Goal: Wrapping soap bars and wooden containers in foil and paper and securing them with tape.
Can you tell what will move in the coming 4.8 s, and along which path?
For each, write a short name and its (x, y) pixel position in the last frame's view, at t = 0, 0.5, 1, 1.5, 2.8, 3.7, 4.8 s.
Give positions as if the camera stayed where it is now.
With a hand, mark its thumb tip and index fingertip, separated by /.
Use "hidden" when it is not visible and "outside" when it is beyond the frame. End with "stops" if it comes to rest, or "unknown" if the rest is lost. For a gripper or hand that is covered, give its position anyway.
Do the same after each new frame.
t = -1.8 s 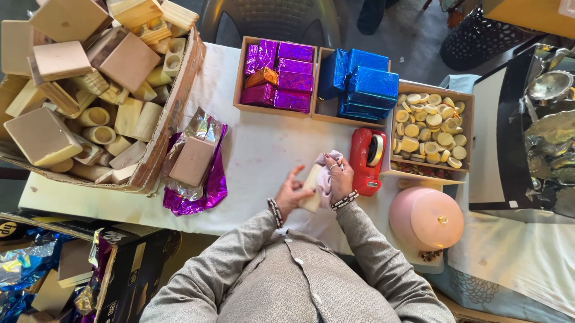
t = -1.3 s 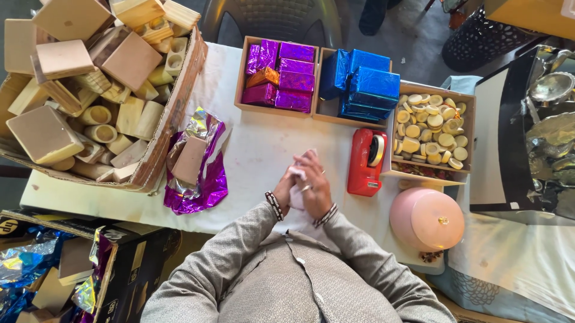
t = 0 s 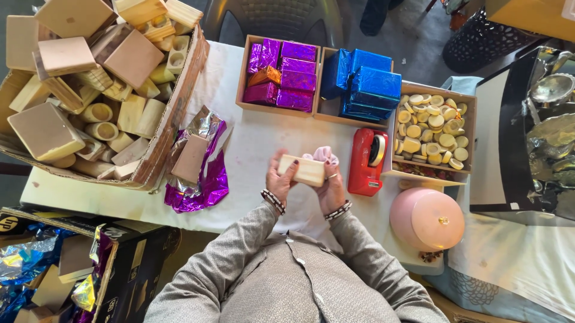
wooden two-hole container with swivel lid: (302, 170) (310, 185) (309, 198) (304, 196) (298, 172) (291, 178) (286, 175)
small pink cloth: (323, 157) (344, 165) (313, 170) (309, 177) (303, 174) (302, 147) (295, 144)
left hand: (295, 162)/(283, 154) (305, 179)/(311, 166) (307, 179)/(316, 177) (303, 174)/(309, 169) (288, 163)/(301, 160) (285, 159)/(298, 163) (283, 157)/(295, 163)
right hand: (331, 162)/(323, 154) (339, 167)/(349, 158) (313, 170)/(313, 164) (306, 174)/(306, 169) (301, 177)/(306, 161) (297, 152)/(299, 140) (290, 150)/(294, 137)

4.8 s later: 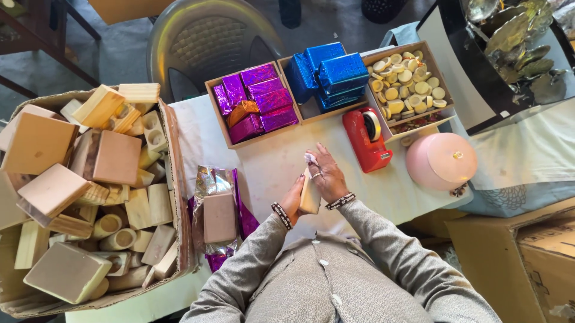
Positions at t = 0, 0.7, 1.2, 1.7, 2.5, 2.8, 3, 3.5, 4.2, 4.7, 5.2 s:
wooden two-hole container with swivel lid: (310, 191) (306, 185) (295, 175) (290, 172) (303, 180) (301, 179) (300, 170) (301, 169) (305, 180) (303, 169) (302, 175)
small pink cloth: (311, 161) (319, 157) (328, 172) (332, 176) (315, 184) (313, 179) (307, 180) (310, 190) (317, 183) (304, 188) (310, 183)
left hand: (300, 176)/(311, 176) (293, 171)/(313, 176) (282, 164)/(293, 159) (275, 160)/(285, 155) (302, 174)/(304, 168) (292, 165)/(303, 160) (293, 164)/(303, 160) (295, 163)/(301, 156) (303, 172)/(303, 164) (295, 164)/(303, 158) (292, 163)/(303, 159)
right hand: (308, 169)/(306, 155) (319, 156)/(313, 153) (320, 170)/(323, 168) (328, 172)/(336, 169) (315, 180)/(310, 174) (318, 176)/(315, 171) (304, 192)/(301, 187) (316, 181)/(310, 178) (317, 176)/(313, 172) (306, 193)/(302, 186) (317, 178)/(313, 175)

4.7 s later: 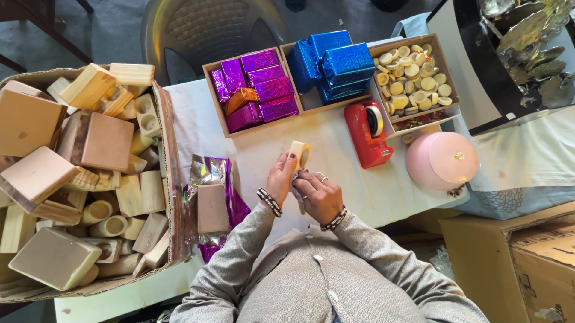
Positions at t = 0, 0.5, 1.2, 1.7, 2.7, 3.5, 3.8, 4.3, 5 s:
wooden two-hole container with swivel lid: (298, 161) (297, 167) (299, 170) (300, 167) (303, 173) (298, 169) (301, 170) (290, 163) (291, 163)
small pink cloth: (298, 182) (306, 176) (315, 168) (301, 190) (318, 171) (306, 170) (311, 162) (315, 169) (314, 188)
left hand: (291, 156)/(299, 150) (288, 155)/(299, 151) (294, 161)/(301, 154) (296, 159)/(299, 152) (298, 163)/(305, 158) (289, 156)/(299, 151) (297, 159)/(304, 154) (275, 150)/(289, 148) (270, 149)/(287, 147)
right hand: (301, 187)/(297, 179) (313, 171)/(308, 168) (314, 167)/(312, 164) (299, 187)/(297, 181) (321, 166)/(316, 163) (311, 173)/(310, 165) (313, 168)/(310, 162) (323, 164)/(322, 162) (322, 187)/(318, 182)

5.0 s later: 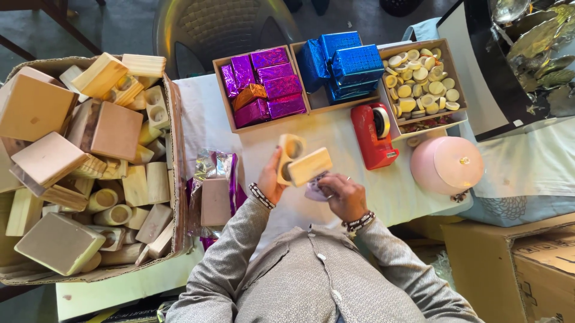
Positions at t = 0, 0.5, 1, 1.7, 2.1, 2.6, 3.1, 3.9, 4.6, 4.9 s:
wooden two-hole container with swivel lid: (296, 163) (306, 172) (308, 178) (308, 172) (310, 180) (310, 181) (318, 176) (297, 182) (299, 180) (301, 183)
small pink cloth: (317, 188) (325, 177) (320, 165) (329, 160) (327, 159) (329, 160) (339, 158) (333, 177) (344, 181) (344, 181)
left hand: (275, 148)/(292, 148) (295, 158)/(308, 160) (300, 161)/(316, 169) (303, 163)/(308, 152) (303, 160)/(314, 154) (300, 159)/(304, 156) (308, 169)/(306, 162) (289, 163)/(304, 158) (286, 166)/(293, 157) (291, 170)/(299, 163)
right hand: (326, 189)/(322, 183) (326, 174)/(325, 170) (322, 175)/(315, 163) (332, 170)/(330, 154) (329, 171)/(324, 157) (337, 168)/(329, 152) (340, 162)/(339, 150) (337, 178)/(336, 167) (292, 197)/(312, 163) (318, 194)/(321, 159)

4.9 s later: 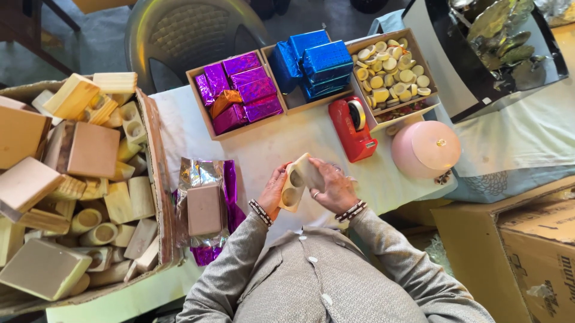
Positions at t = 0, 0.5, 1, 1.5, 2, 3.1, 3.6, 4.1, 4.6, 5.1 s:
wooden two-hole container with swivel lid: (294, 183) (314, 183) (307, 176) (308, 175) (316, 165) (296, 173) (298, 172) (301, 169) (300, 172) (300, 174)
small round wooden cup: hidden hidden hidden (413, 90) (331, 145) (295, 168) stops
small round wooden cup: hidden hidden hidden hidden hidden hidden hidden (416, 82) (399, 82) (305, 186)
left hand: (282, 171)/(290, 163) (303, 171)/(312, 167) (294, 168)/(301, 162) (293, 169)/(301, 163) (302, 157)/(308, 151) (280, 167)/(288, 161) (282, 166)/(289, 160) stops
right hand: (311, 191)/(310, 157) (345, 172)/(332, 151) (406, 103)/(407, 100) (407, 95)/(416, 93) (339, 152)/(339, 141) (420, 86)/(423, 80) (423, 81)/(425, 67) (412, 85)/(416, 78) (393, 87)/(402, 81) (312, 193)/(308, 187)

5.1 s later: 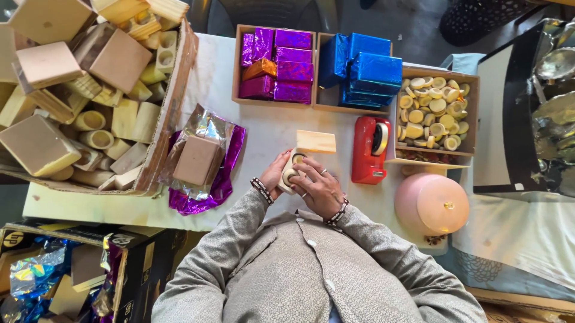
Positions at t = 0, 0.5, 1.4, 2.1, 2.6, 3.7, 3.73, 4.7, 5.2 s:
small pink cloth: hidden hidden hidden (324, 190) (328, 194) (343, 203) (342, 203) (347, 196) (347, 196)
left hand: (286, 152)/(296, 149) (287, 151)/(297, 147) (284, 145)/(291, 137) (299, 172)/(294, 160) (301, 169)/(297, 159) (286, 176)/(278, 162) (287, 176)/(279, 162) (224, 177)/(192, 149) (225, 178)/(195, 153)
right hand: (294, 187)/(293, 180) (291, 188)/(289, 175) (302, 169)/(308, 166) (320, 194)/(320, 175) (332, 199)/(329, 186) (351, 202)/(341, 187) (351, 202)/(341, 187) (270, 182)/(271, 179) (204, 171)/(197, 155)

